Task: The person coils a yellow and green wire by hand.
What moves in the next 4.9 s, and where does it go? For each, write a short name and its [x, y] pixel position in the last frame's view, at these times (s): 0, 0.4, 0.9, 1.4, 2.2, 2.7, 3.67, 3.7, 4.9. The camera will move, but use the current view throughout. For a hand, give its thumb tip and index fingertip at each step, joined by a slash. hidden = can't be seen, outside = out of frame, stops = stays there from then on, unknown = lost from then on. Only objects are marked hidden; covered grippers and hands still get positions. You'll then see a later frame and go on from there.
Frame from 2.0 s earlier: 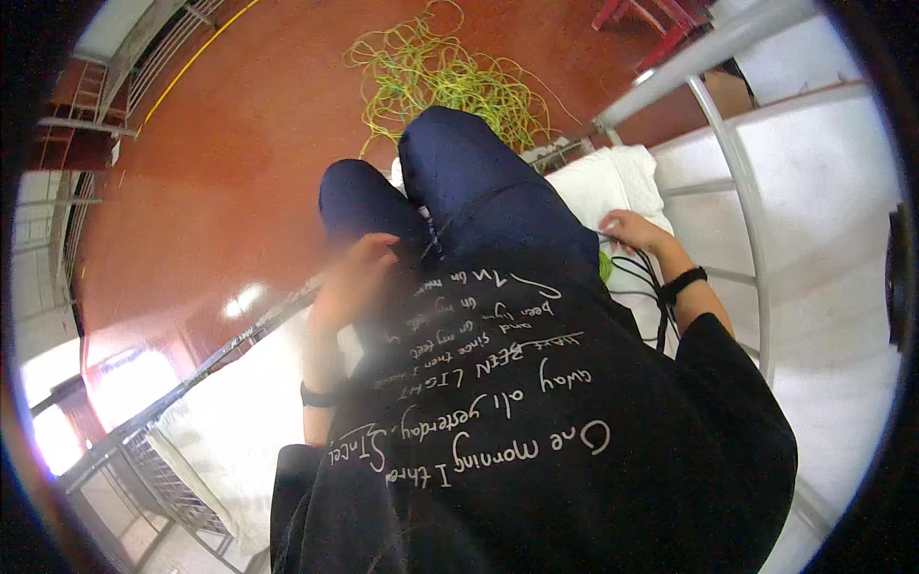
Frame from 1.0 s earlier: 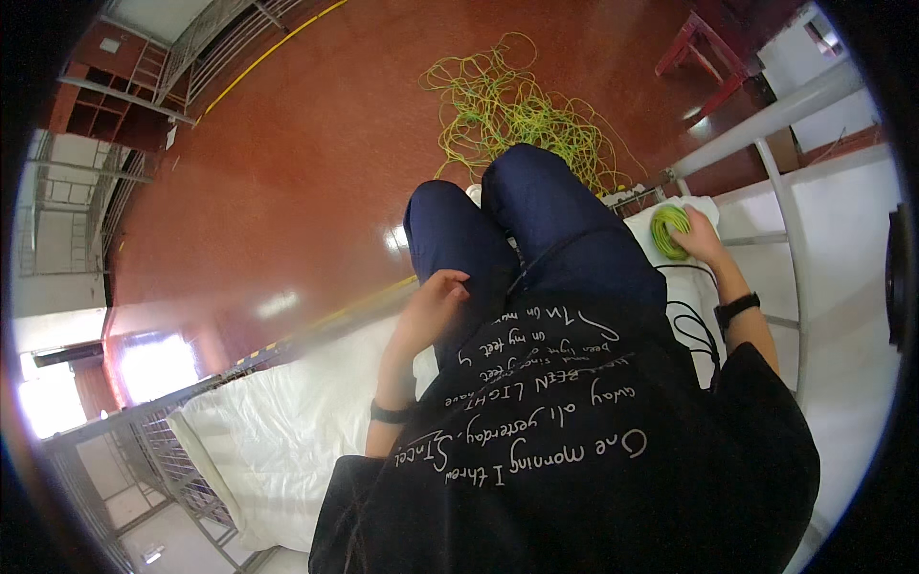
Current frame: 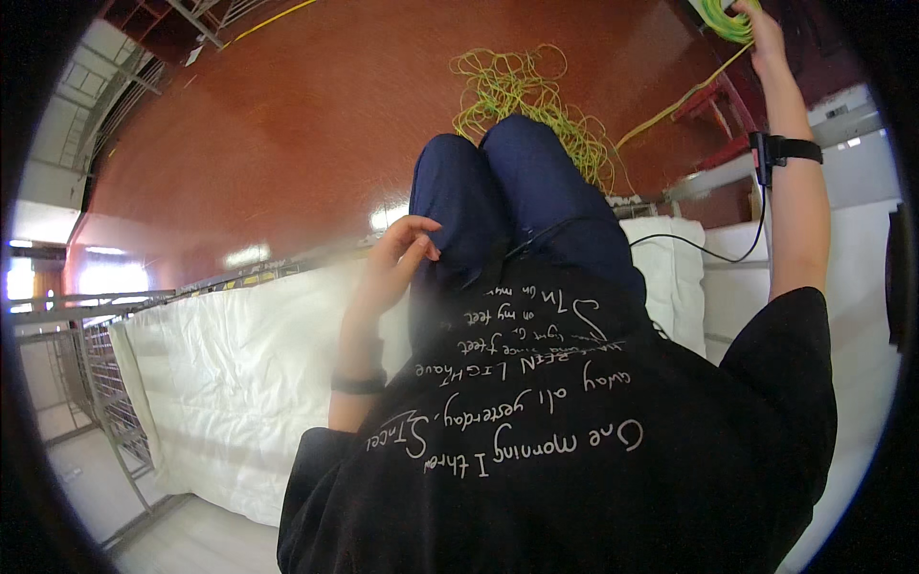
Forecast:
yellow and green wire: [725, 17] [600, 18] [574, 206] [570, 204] [551, 194] [561, 233] [539, 196] [538, 194] [492, 143]
left hand: [428, 239]/[437, 230] [456, 201]/[463, 174] [606, 181]/[572, 143] [596, 234]/[568, 181] [560, 229]/[538, 138] [584, 248]/[571, 173] [565, 196]/[545, 132] [564, 191]/[541, 128] [519, 131]/[487, 107]
right hand: [739, 7]/[735, 4] [620, 27]/outside [591, 209]/[565, 170] [570, 228]/[547, 160] [563, 223]/[538, 154] [572, 251]/[559, 215] [550, 136]/[562, 146] [549, 135]/[561, 146] [562, 187]/[561, 177]

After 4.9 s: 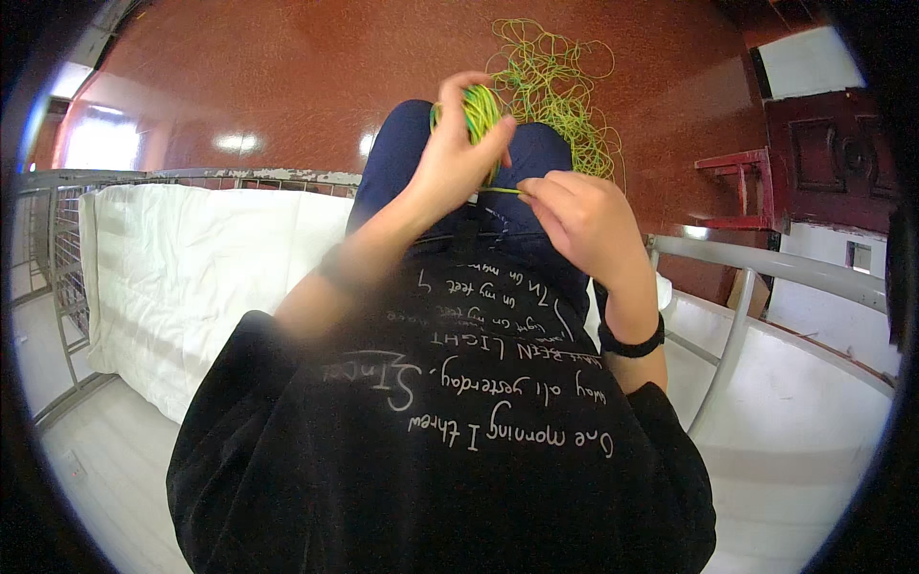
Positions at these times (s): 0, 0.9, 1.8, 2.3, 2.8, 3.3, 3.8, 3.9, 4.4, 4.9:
yellow and green wire: [472, 126] [501, 212] [271, 70] [361, 144] [439, 182] [407, 163] [410, 160] [424, 160] [360, 35] [457, 116]
left hand: [512, 124]/[490, 84] [532, 199]/[564, 152] [190, 60]/[222, 7] [331, 111]/[396, 59] [428, 152]/[507, 99] [338, 101]/[429, 55] [369, 105]/[454, 42] [370, 101]/[463, 34] [275, 12]/outside [489, 103]/[472, 54]
right hand: [529, 204]/[534, 194] [560, 186]/[558, 189] [786, 40]/[778, 29] unknown

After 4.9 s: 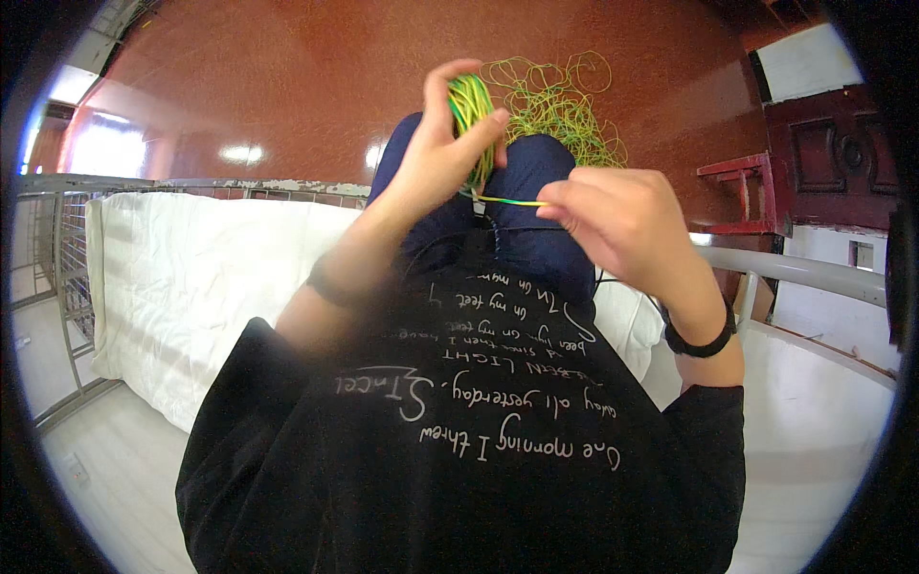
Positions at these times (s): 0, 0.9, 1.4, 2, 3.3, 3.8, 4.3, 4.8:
yellow and green wire: [470, 129] [513, 185] [523, 191] [543, 196] [604, 192] [477, 57] [483, 112] [530, 195]
left hand: [500, 116]/[482, 68] [513, 131]/[542, 140] [514, 133]/[556, 148] [563, 195]/[569, 154] [604, 297]/[668, 196] [498, 51]/[475, 3] [506, 89]/[488, 65] [550, 160]/[555, 160]
right hand: [551, 217]/[559, 205] [563, 187]/[572, 171] [563, 172]/[572, 160] [563, 164]/[577, 155] [524, 211]/[513, 181] [513, 240]/[507, 203] [558, 216]/[550, 205] [573, 189]/[580, 180]

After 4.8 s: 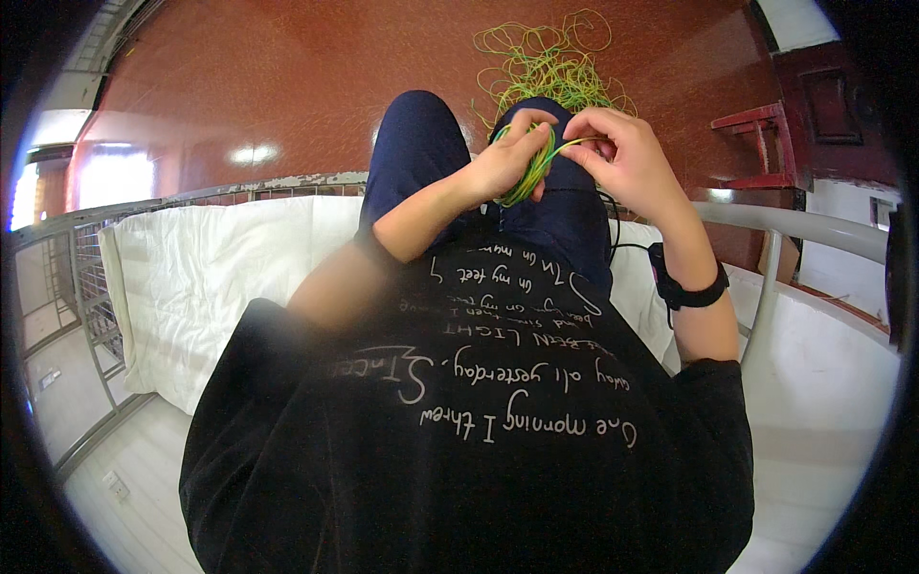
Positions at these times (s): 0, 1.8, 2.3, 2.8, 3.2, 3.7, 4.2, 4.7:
yellow and green wire: [526, 162] [455, 97] [428, 97] [311, 119] [180, 135] [212, 118] [239, 135] [261, 156]
left hand: [543, 123]/[550, 122] [439, 34]/[496, 1] [351, 37]/outside [216, 50]/outside [133, 79]/[187, 5] [175, 44]/outside [152, 154]/[189, 53] [152, 173]/[188, 68]
right hand: [569, 152]/[575, 141] [677, 20]/[666, 19] outside [606, 84]/[611, 87] [586, 125]/[589, 131] [633, 81]/[627, 99] unknown

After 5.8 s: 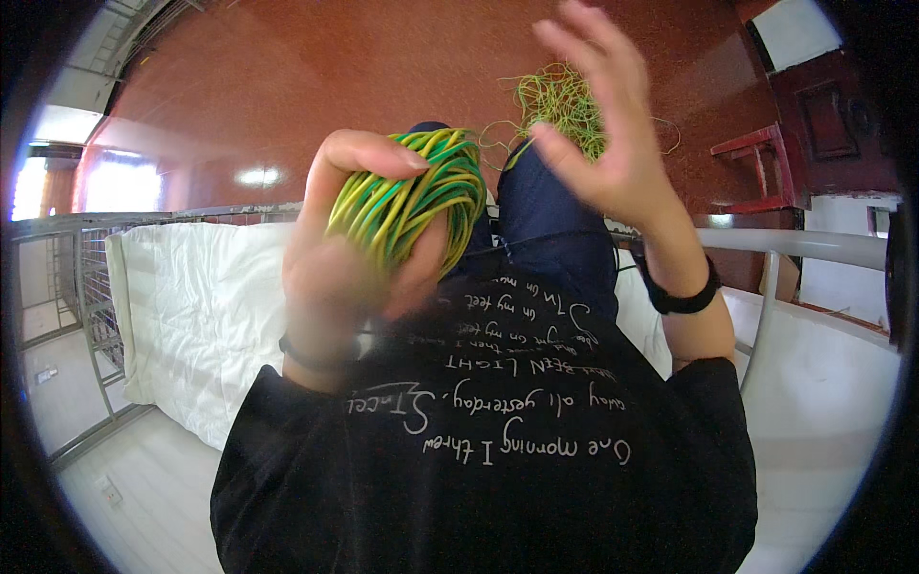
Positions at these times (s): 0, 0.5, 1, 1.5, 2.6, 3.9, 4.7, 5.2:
yellow and green wire: [409, 201] [346, 126] [479, 199] [514, 205] [388, 128] [546, 197] [557, 221] [491, 130]
left hand: [347, 237]/[406, 145] [255, 115]/[296, 36] [467, 145]/[504, 138] [539, 226]/[546, 181] [244, 157]/outside [573, 201]/[576, 176] [580, 222]/[602, 172] [548, 81]/[554, 49]
right hand: [548, 117]/[547, 39] [455, 265]/[457, 256] [511, 240]/[519, 224] [558, 190]/[570, 177] [563, 161]/[557, 182] [576, 195]/[585, 182] [586, 181]/[582, 180] [611, 159]/[607, 152]

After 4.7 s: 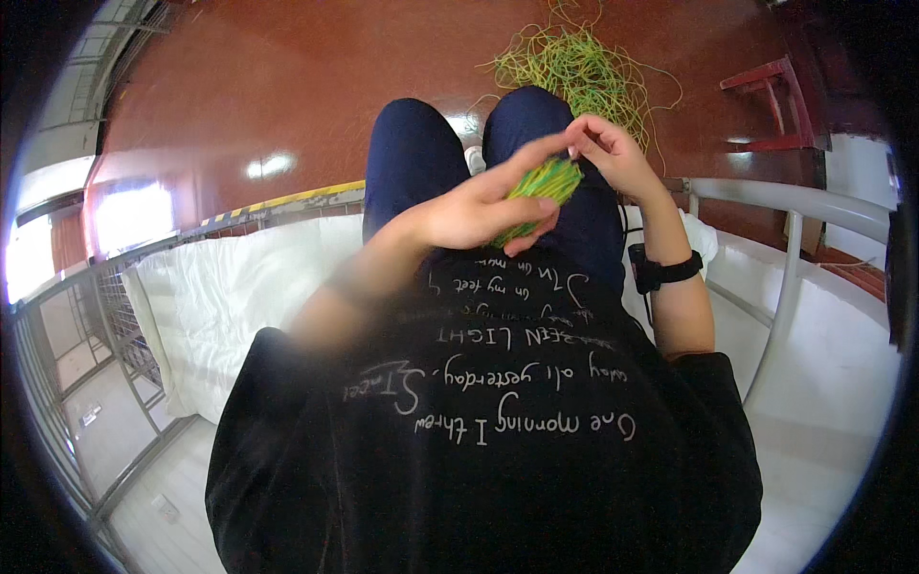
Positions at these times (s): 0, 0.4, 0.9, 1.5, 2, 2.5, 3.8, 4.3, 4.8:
yellow and green wire: [537, 195] [455, 101] [446, 45] outside [176, 60] [167, 186] [186, 173] [245, 170] [268, 178]
left hand: [552, 203]/[577, 137] [481, 49]/[495, 4] outside unknown
right hand: [570, 142]/[567, 140] [606, 107]/[601, 99] [529, 71]/[526, 66] [586, 32]/[582, 31] outside unknown

